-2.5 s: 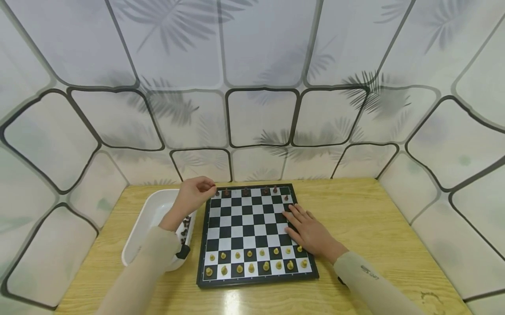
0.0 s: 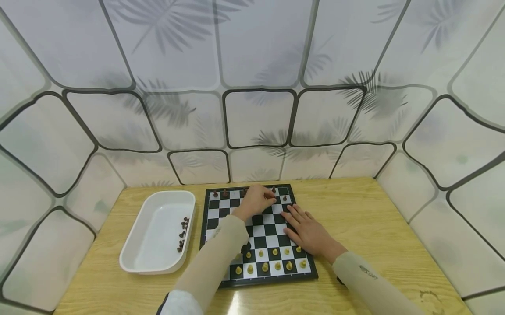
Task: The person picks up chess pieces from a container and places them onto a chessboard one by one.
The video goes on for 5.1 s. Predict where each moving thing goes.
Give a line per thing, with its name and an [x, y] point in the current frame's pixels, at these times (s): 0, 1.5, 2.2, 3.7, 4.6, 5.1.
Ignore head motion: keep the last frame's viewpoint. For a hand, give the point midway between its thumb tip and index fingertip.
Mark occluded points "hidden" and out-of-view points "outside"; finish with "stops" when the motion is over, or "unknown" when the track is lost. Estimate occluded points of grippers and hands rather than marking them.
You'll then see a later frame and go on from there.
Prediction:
left hand: [276, 198] [277, 198] [271, 194] [199, 193] [184, 210] [187, 217]

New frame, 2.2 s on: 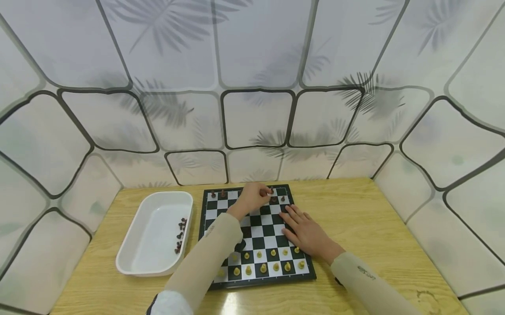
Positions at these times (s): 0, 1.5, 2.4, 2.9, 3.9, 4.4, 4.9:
left hand: [270, 195] [197, 194] [181, 210] [185, 218] stops

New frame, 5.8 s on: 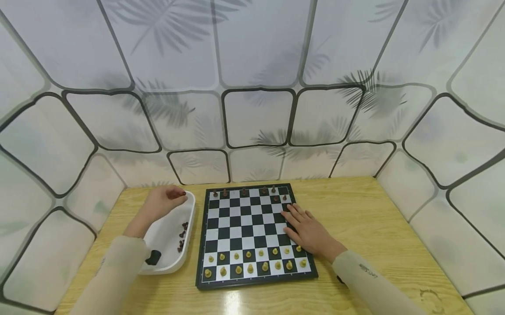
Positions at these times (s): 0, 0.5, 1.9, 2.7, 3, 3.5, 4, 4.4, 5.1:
dark brown chess piece: [184, 194] [200, 188] [254, 183] [275, 183] [278, 183] [283, 184] [283, 188] stops
left hand: [186, 196] [202, 190] [256, 184] [277, 183] [280, 183] [284, 184] [285, 187] stops

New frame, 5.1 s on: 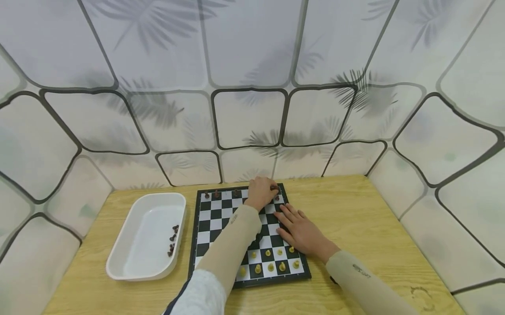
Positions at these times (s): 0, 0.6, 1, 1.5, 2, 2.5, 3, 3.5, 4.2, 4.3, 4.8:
left hand: [278, 189] [276, 185] [264, 176] [235, 175] [204, 185] [182, 198] [172, 215] [172, 228] [170, 234] stops

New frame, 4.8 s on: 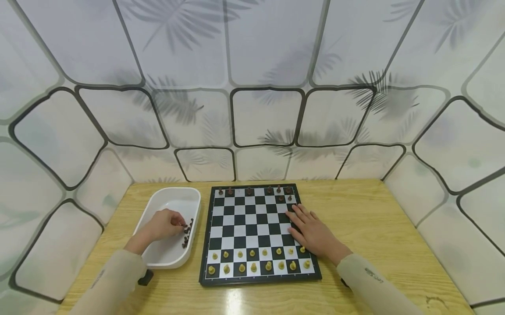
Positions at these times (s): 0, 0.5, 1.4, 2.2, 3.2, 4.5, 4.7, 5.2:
dark brown chess pawn: [185, 226] [183, 224] [182, 220] [182, 205] [220, 193] [267, 196] stops
left hand: [184, 228] [183, 226] [182, 223] [184, 207] [221, 195] [269, 197] stops

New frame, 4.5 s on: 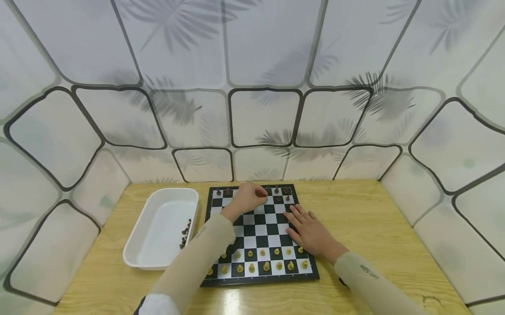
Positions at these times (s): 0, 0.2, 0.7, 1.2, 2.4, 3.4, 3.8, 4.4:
left hand: [267, 197] [270, 197] [270, 196] [271, 197] [261, 188] [207, 183] [190, 194] [187, 217]

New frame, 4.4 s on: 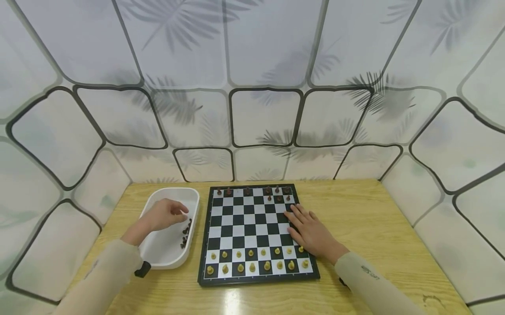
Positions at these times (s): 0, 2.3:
left hand: [188, 216] [186, 229]

